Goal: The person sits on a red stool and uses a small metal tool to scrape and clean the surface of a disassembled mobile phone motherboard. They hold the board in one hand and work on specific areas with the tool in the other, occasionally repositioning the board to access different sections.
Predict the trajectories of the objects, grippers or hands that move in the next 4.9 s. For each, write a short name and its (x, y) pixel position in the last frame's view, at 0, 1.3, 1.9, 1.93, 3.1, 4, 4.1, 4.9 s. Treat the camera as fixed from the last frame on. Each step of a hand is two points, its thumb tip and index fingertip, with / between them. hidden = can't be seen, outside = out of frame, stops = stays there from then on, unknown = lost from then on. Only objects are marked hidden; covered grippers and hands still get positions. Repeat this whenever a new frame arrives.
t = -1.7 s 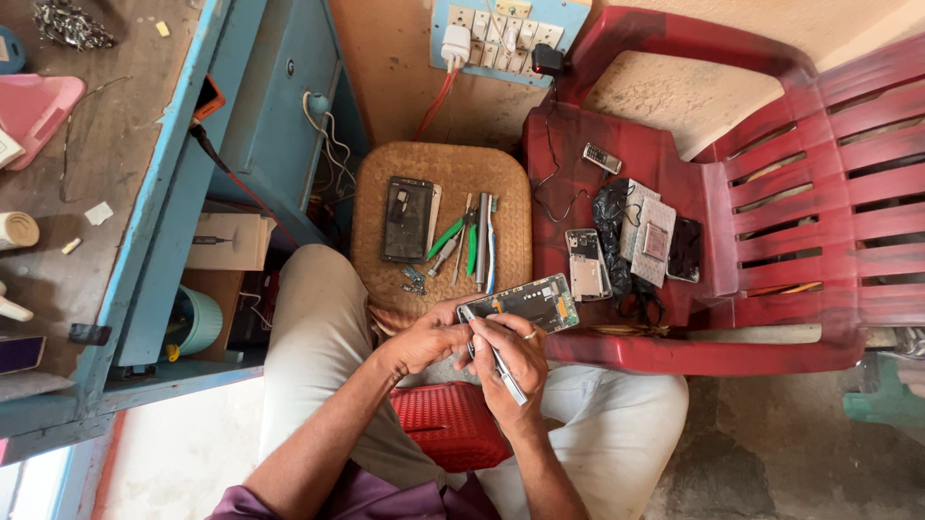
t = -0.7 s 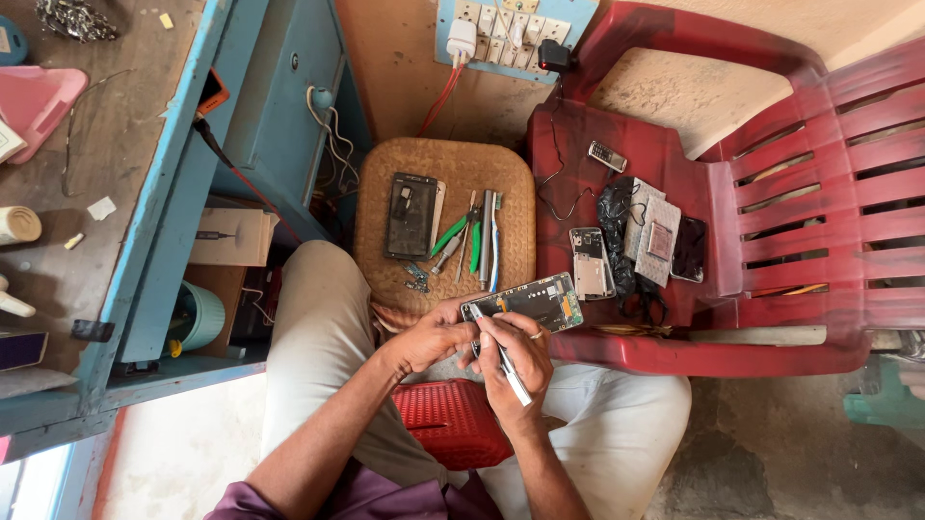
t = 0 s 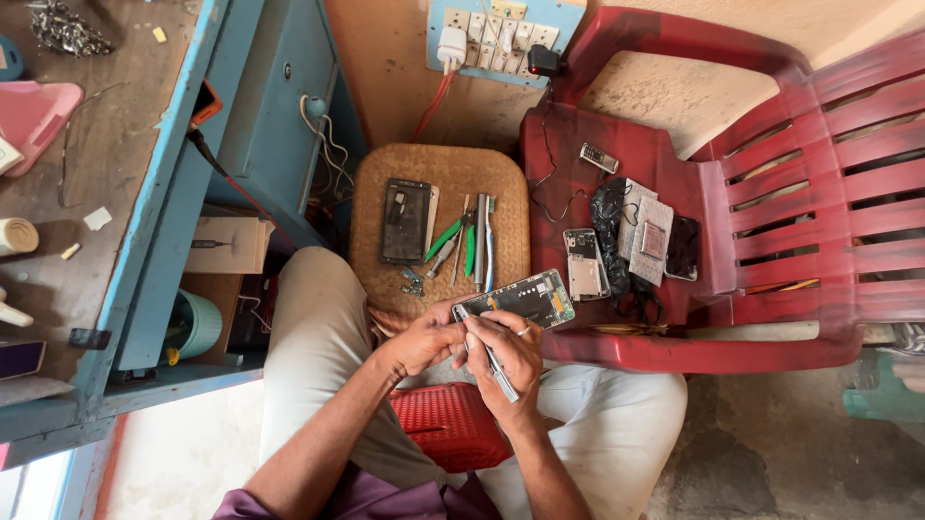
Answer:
small metal scraping tool: (494, 363) (502, 362) (500, 361) (500, 361) (529, 351) (558, 346) (575, 343) (508, 360)
right hand: (472, 335)/(473, 320) (480, 332)/(478, 319) (474, 334)/(474, 319) (476, 333)/(475, 318) (511, 322)/(512, 307) (546, 314)/(548, 300) (562, 308)/(567, 294) (487, 326)/(489, 315)

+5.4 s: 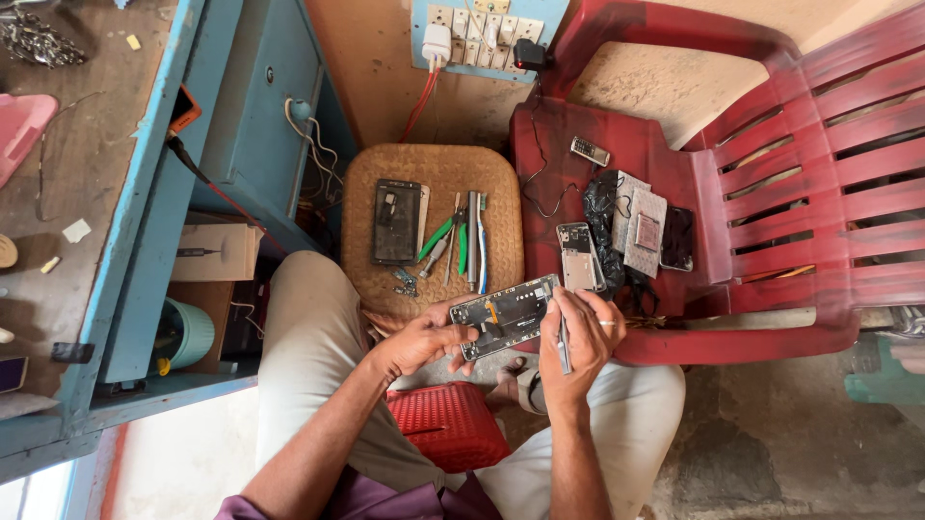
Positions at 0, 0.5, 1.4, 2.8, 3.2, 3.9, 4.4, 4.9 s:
disassembled phone board: (509, 318) (507, 310) (505, 328) (484, 352) (482, 354) (486, 350) (486, 349) (482, 363)
small metal scraping tool: (561, 338) (491, 359) (534, 350) (512, 348) (509, 353) (512, 346) (506, 350) (504, 358)
left hand: (474, 336)/(493, 309) (470, 332)/(486, 316) (466, 328)/(477, 320) (475, 314)/(489, 315) (476, 315)/(489, 316) (482, 323)/(492, 331) (473, 325)/(487, 328) (472, 332)/(482, 342)
right hand: (552, 303)/(557, 290) (476, 330)/(480, 311) (518, 322)/(517, 306) (498, 318)/(501, 302) (490, 322)/(491, 303) (500, 316)/(505, 298) (487, 320)/(488, 301) (475, 333)/(471, 317)

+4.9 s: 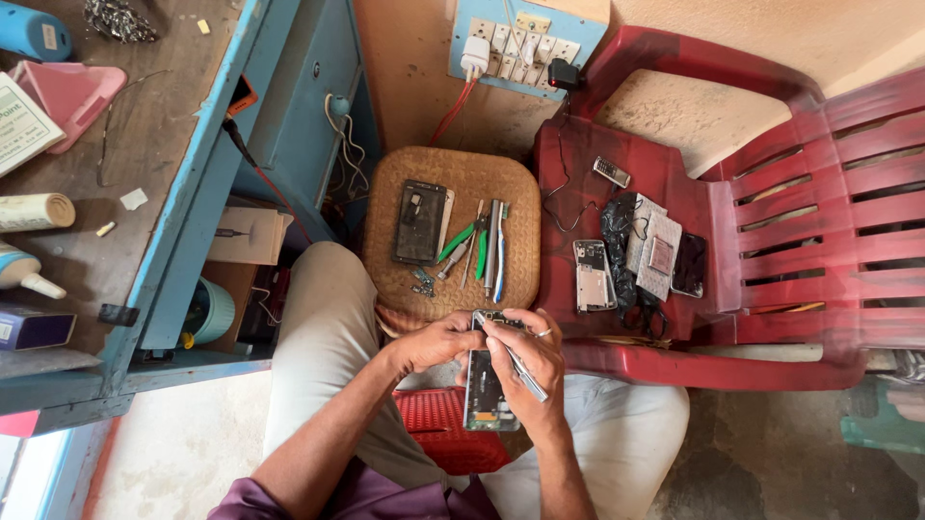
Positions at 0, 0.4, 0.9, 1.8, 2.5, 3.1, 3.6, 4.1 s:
disassembled phone board: (493, 371) (492, 369) (483, 367) (494, 355) (513, 337) (509, 327) (512, 326) (519, 327)
small metal scraping tool: (520, 367) (519, 359) (527, 358) (550, 356) (565, 356) (544, 358) (543, 361) (512, 366)
left hand: (486, 340)/(494, 350) (486, 353)/(506, 327) (492, 337)/(513, 346) (495, 364)/(514, 320) (492, 341)/(508, 317) (485, 331)/(504, 307) (486, 332)/(502, 317) (491, 334)/(503, 318)
right hand: (493, 340)/(491, 324) (500, 334)/(501, 315) (505, 332)/(506, 312) (534, 332)/(537, 314) (558, 329)/(565, 311) (537, 331)/(545, 313) (528, 325)/(534, 308) (499, 333)/(502, 313)

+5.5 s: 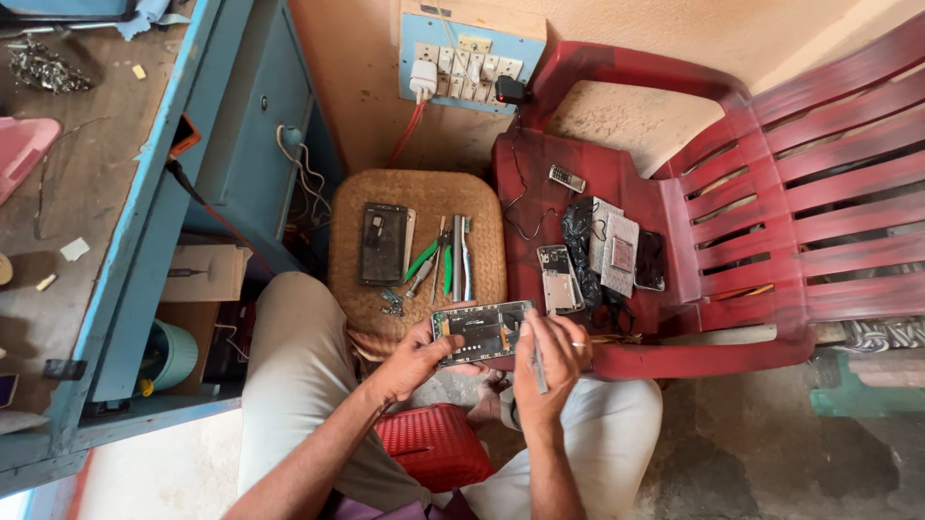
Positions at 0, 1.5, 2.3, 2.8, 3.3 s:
disassembled phone board: (483, 332) (488, 327) (488, 322) (488, 328) (464, 338)
small metal scraping tool: (536, 357) (551, 352) (476, 365) (470, 367) (495, 355)
left hand: (460, 340)/(474, 308) (463, 336)/(480, 321) (460, 335)/(470, 331) (459, 338)/(470, 330) (466, 353)/(474, 311)
right hand: (527, 327)/(531, 312) (538, 322)/(543, 307) (455, 337)/(458, 318) (447, 345)/(446, 325) (476, 332)/(476, 312)

